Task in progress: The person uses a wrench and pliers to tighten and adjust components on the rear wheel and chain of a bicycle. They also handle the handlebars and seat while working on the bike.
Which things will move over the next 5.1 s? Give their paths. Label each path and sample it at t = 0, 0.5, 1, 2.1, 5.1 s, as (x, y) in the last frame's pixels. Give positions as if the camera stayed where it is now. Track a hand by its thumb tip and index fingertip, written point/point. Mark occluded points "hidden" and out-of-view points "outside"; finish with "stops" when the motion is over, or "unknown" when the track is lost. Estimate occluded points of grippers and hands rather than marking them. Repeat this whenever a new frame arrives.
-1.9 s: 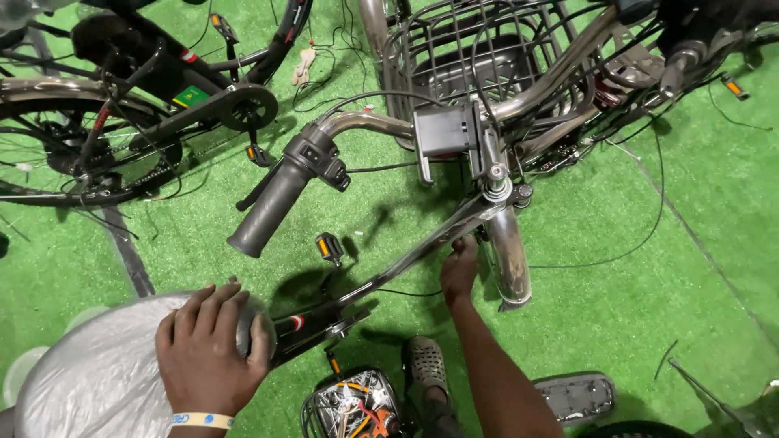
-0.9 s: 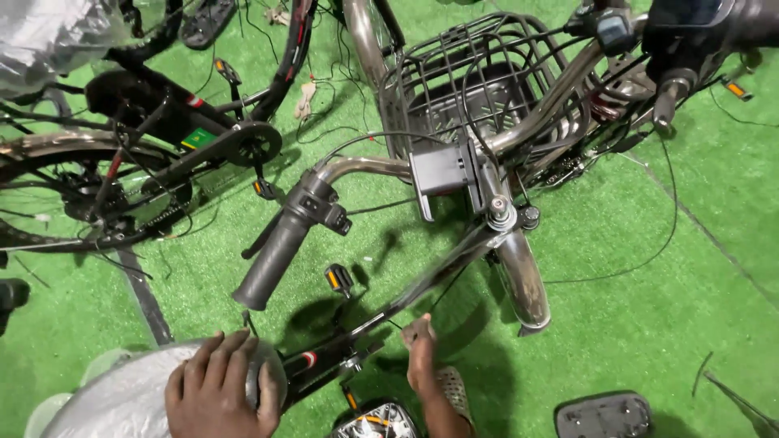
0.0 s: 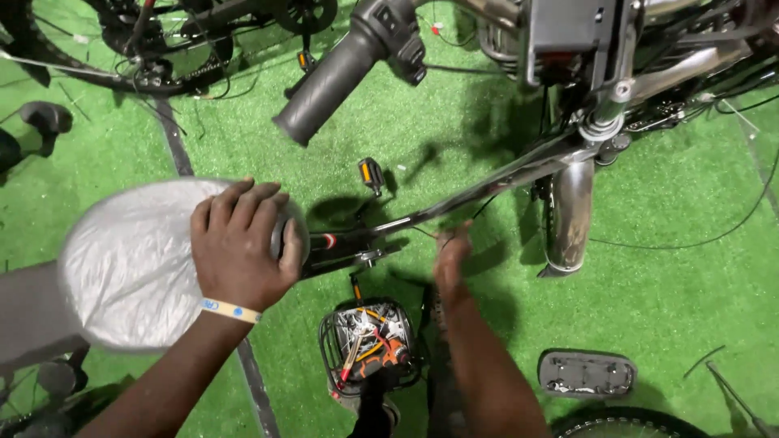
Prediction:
thin black bicycle cable: (470, 220) (468, 215) (447, 239) (429, 213) (295, 277)
left hand: (291, 219)/(286, 198) (266, 199)/(258, 181) (351, 296)/(340, 282) (327, 256)/(332, 248) (319, 276)/(325, 271)
right hand: (474, 219)/(455, 232) (470, 211)/(451, 228) (433, 234)/(427, 232) (445, 201)/(442, 202) unknown

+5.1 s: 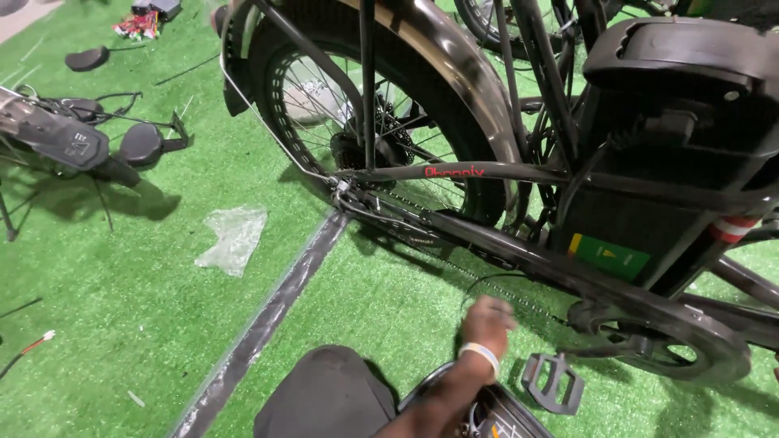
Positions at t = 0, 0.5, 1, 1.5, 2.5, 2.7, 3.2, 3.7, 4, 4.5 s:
thin black bicycle cable: (487, 280) (472, 279) (472, 279) outside outside outside outside (770, 373) (772, 373) (721, 353)
left hand: (493, 309)/(505, 310) (389, 200)/(377, 196) (408, 227)/(398, 223) (477, 274)/(476, 280) (483, 282)/(486, 285) (480, 279)/(472, 290) (478, 277)/(478, 275) (466, 274)/(469, 270) (466, 272)/(468, 280) (464, 280)/(450, 274)

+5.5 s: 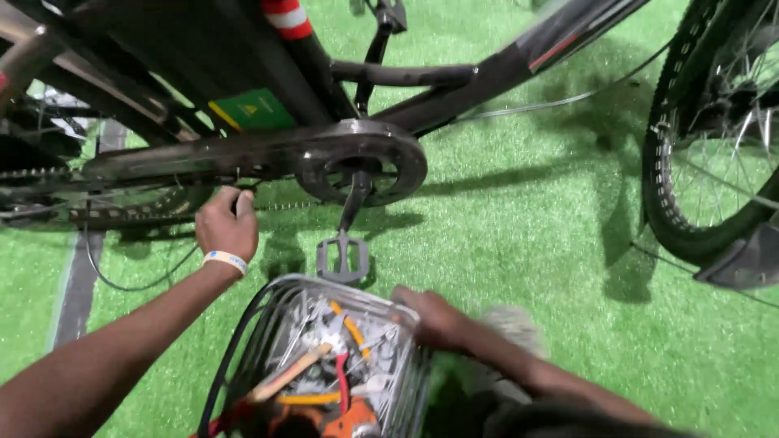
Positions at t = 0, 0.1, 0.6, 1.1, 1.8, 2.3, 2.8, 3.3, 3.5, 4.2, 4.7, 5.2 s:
thin black bicycle cable: (469, 118) (473, 107) (473, 104) (502, 92) stops
black wire basket of tools: (326, 365) (339, 358) (411, 330) (423, 325) (517, 279) (511, 226) (499, 248) (521, 232) stops
red and grey handled cutting pliers: (333, 353) (333, 353) (333, 353) (333, 353) (333, 353) (333, 353) (333, 353) (463, 213) (455, 215) (453, 171) (438, 171) (434, 169)
left hand: (243, 194)/(245, 198) (238, 192)/(241, 195) (232, 221)/(229, 206) (237, 237)/(227, 216) (259, 237)/(234, 209) (266, 196)/(243, 179) (296, 216)/(263, 199) (381, 239)/(372, 227) (415, 248)/(417, 233) (435, 186)/(441, 192) (435, 191)/(433, 183) (439, 189)/(438, 184)
right hand: (395, 312)/(394, 306) (410, 309)/(412, 305) (451, 266)/(460, 269) (457, 256)/(464, 263) (563, 179)/(568, 182) (530, 150)/(538, 129) (512, 166)/(517, 146) (476, 220)/(481, 207) (474, 229)/(482, 218) (481, 182)/(467, 173) (466, 174)/(455, 163) (465, 173)/(451, 166)

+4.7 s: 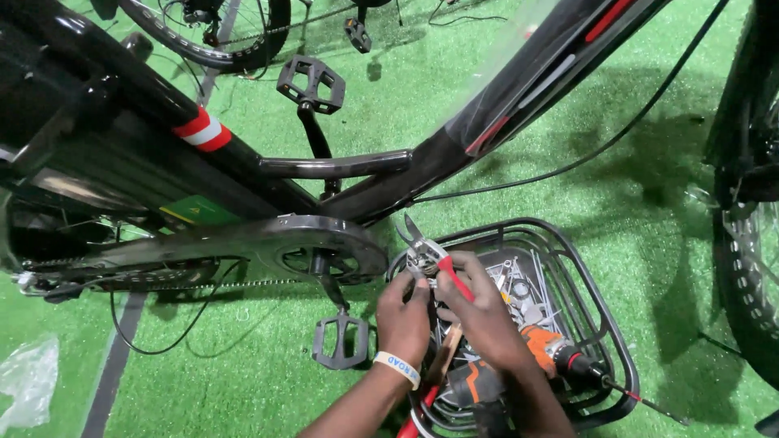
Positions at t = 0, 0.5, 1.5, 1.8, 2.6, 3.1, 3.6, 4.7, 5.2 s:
red and grey handled cutting pliers: (431, 259) (426, 258) (425, 263) stops
left hand: (422, 286)/(423, 274) (421, 287)/(423, 280) (422, 290)/(427, 286) (424, 293)/(429, 291) (416, 297)/(426, 302) (423, 294)/(427, 313) (418, 294)/(424, 307) (410, 287)/(428, 301) (407, 284)/(431, 286)
right hand: (441, 277)/(441, 257) (438, 277)/(433, 263) (440, 278)/(435, 274) (439, 282)/(435, 275) (432, 288)/(429, 284) (443, 276)/(434, 280) (438, 284)/(433, 282) (443, 279)/(438, 281) (442, 274)/(436, 274)

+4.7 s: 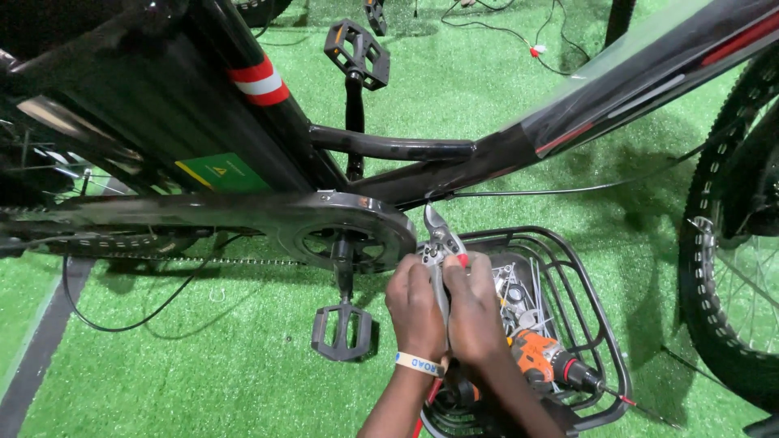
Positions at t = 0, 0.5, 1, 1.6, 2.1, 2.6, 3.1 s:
left hand: (418, 270)/(434, 286) (415, 267)/(438, 271) (419, 265)/(443, 265) (421, 268)/(439, 262) (409, 198)/(421, 184) (385, 183)/(388, 165) (388, 184)/(388, 167)
right hand: (456, 264)/(446, 267) (459, 259)/(447, 260) (456, 267)/(451, 261) (458, 269)/(450, 265) (427, 268)/(426, 267) (416, 267)/(413, 273) (447, 259)/(434, 284)

